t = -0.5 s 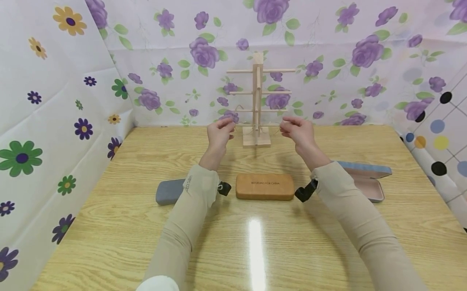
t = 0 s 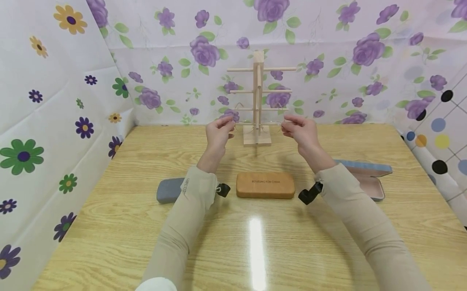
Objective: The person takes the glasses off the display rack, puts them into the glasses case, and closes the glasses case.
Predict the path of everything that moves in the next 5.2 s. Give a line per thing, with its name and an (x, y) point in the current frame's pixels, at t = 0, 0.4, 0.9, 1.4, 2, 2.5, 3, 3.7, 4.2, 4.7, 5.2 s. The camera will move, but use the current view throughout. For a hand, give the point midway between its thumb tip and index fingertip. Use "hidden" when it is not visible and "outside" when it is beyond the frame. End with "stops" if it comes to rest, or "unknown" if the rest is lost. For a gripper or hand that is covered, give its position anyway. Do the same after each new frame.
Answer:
thin gold-framed glasses: (259, 126) (258, 126) (259, 126) (261, 131) (260, 140) (261, 146) (261, 154) (262, 167) (264, 172) stops
left hand: (232, 120) (231, 121) (230, 122) (230, 127) (229, 134) (229, 139) (229, 145) (230, 148) (232, 151) (235, 154) (237, 156)
right hand: (279, 120) (280, 120) (281, 122) (282, 127) (284, 134) (285, 140) (287, 146) (289, 157) (289, 161) stops

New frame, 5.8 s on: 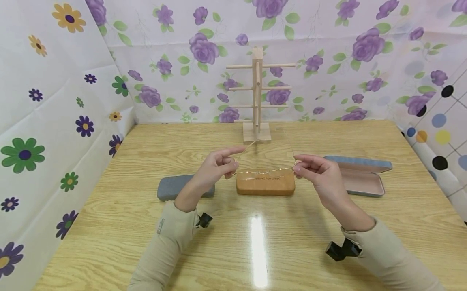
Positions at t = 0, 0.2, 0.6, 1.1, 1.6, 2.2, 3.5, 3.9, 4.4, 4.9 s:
left hand: (239, 155) (241, 157) (243, 160) (245, 161) (246, 165) (246, 169) stops

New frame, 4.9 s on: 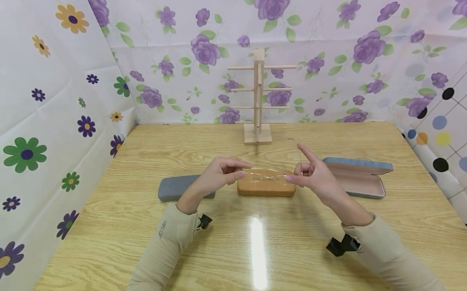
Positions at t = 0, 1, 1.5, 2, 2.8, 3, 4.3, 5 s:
right hand: (289, 158) (284, 159) (282, 161) (279, 163) (277, 165) (277, 166) (274, 176) (275, 180)

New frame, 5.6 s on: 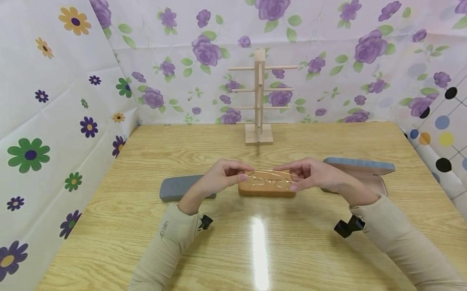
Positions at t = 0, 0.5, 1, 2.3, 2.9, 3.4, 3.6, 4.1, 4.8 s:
thin gold-framed glasses: (271, 180) (272, 177) (275, 175) (293, 174) (305, 175) (314, 176) (318, 176) (324, 175) (335, 174)
left hand: (248, 173) (247, 171) (250, 169) (264, 173) (278, 176) (285, 176) (289, 176) (295, 175) (304, 172)
right hand: (278, 177) (289, 174) (296, 171) (316, 176) (329, 177) (335, 175) (338, 176) (345, 177) (354, 176)

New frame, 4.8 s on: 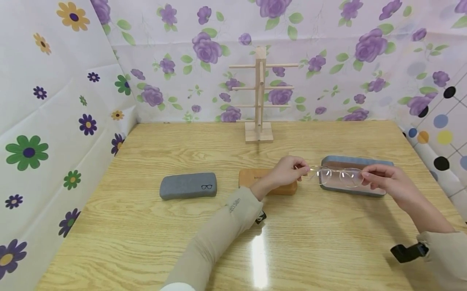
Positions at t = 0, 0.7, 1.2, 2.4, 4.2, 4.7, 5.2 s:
thin gold-framed glasses: (336, 172) (344, 172) (348, 172) (351, 180) stops
left hand: (304, 170) (312, 167) (317, 168) (323, 175) (326, 160) stops
right hand: (354, 174) (361, 173) (364, 172) unknown

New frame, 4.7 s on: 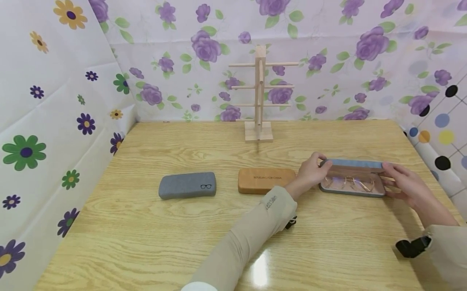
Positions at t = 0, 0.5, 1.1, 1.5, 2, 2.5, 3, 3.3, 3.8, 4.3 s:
left hand: (324, 160) (326, 162) (326, 169) (326, 171) (325, 176) (325, 177) (326, 169) (325, 167) (321, 169) unknown

